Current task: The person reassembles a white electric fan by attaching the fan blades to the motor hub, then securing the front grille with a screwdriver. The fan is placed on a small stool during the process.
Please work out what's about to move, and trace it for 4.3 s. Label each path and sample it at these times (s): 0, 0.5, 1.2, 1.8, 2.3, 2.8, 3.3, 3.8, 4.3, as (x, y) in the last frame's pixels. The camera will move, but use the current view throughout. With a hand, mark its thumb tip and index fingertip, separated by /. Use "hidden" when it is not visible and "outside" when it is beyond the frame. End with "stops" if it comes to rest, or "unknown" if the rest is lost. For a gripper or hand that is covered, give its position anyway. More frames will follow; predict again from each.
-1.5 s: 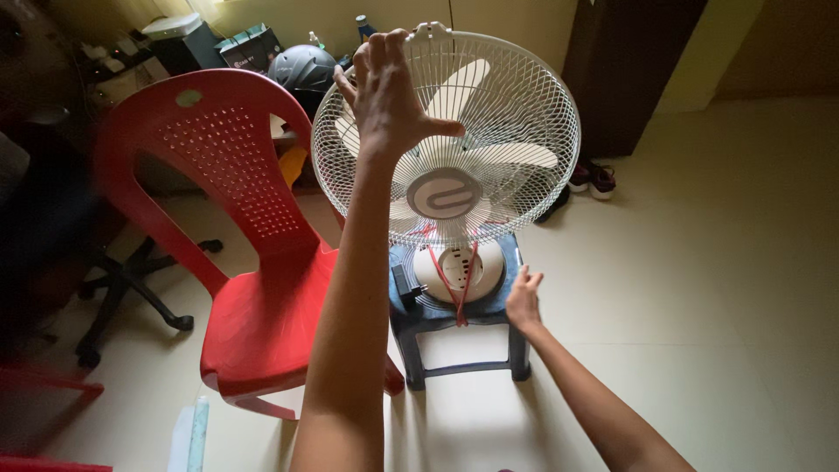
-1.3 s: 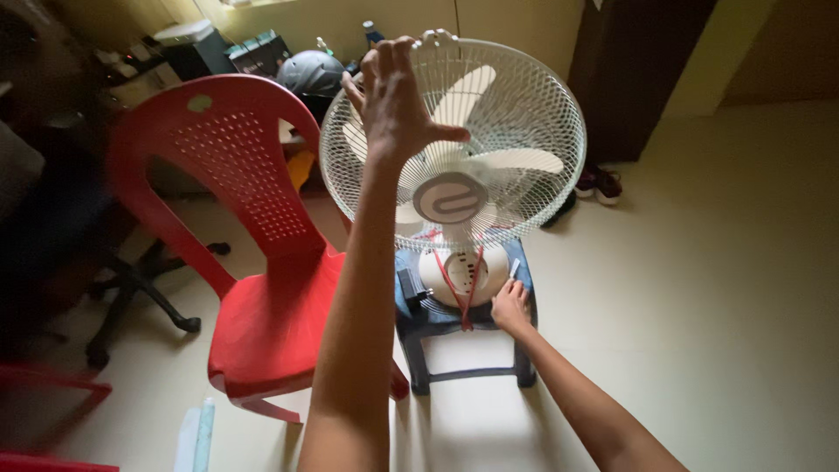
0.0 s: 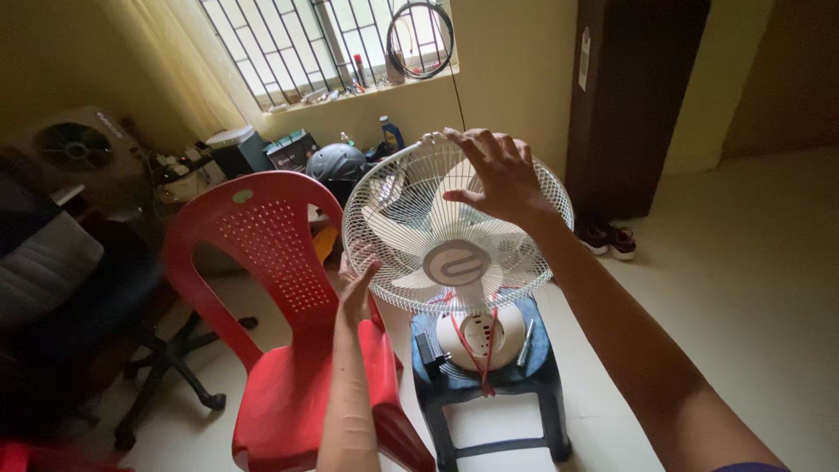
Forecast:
left hand: (381, 259)/(347, 243) (379, 263)/(359, 244) (370, 259)/(358, 243) (439, 219)/(371, 162) (429, 217)/(379, 172) (430, 218)/(378, 172) (431, 214)/(382, 171) (383, 266)/(358, 245) (405, 299)/(401, 289)
right hand: (443, 202)/(450, 133) (537, 235)/(556, 202) (542, 229)/(557, 200) (543, 231)/(558, 203) (543, 233)/(559, 204) (549, 235)/(559, 210) (553, 231)/(561, 205) (553, 232)/(561, 204) (517, 292)/(541, 258)

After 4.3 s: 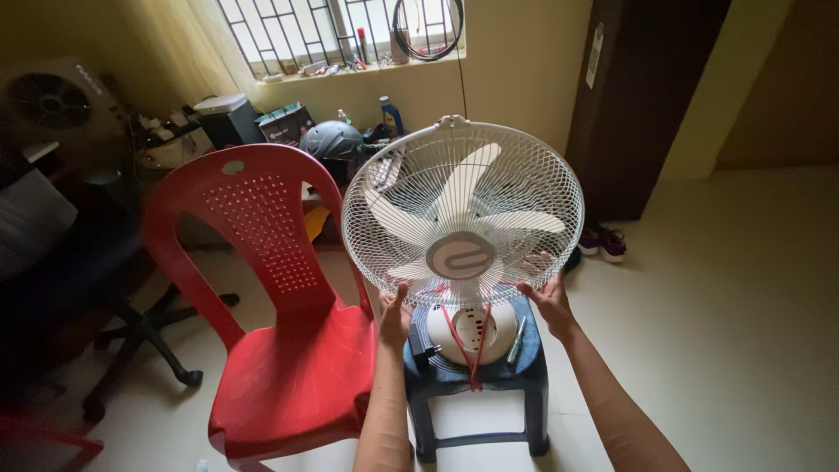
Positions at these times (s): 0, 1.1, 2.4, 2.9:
left hand: (404, 286)/(399, 276) (402, 266)/(349, 253) (430, 322)/(384, 274) (434, 326)/(405, 286)
right hand: (518, 285)/(543, 253) (518, 258)/(582, 225) (497, 299)/(535, 251) (517, 307)/(558, 254)

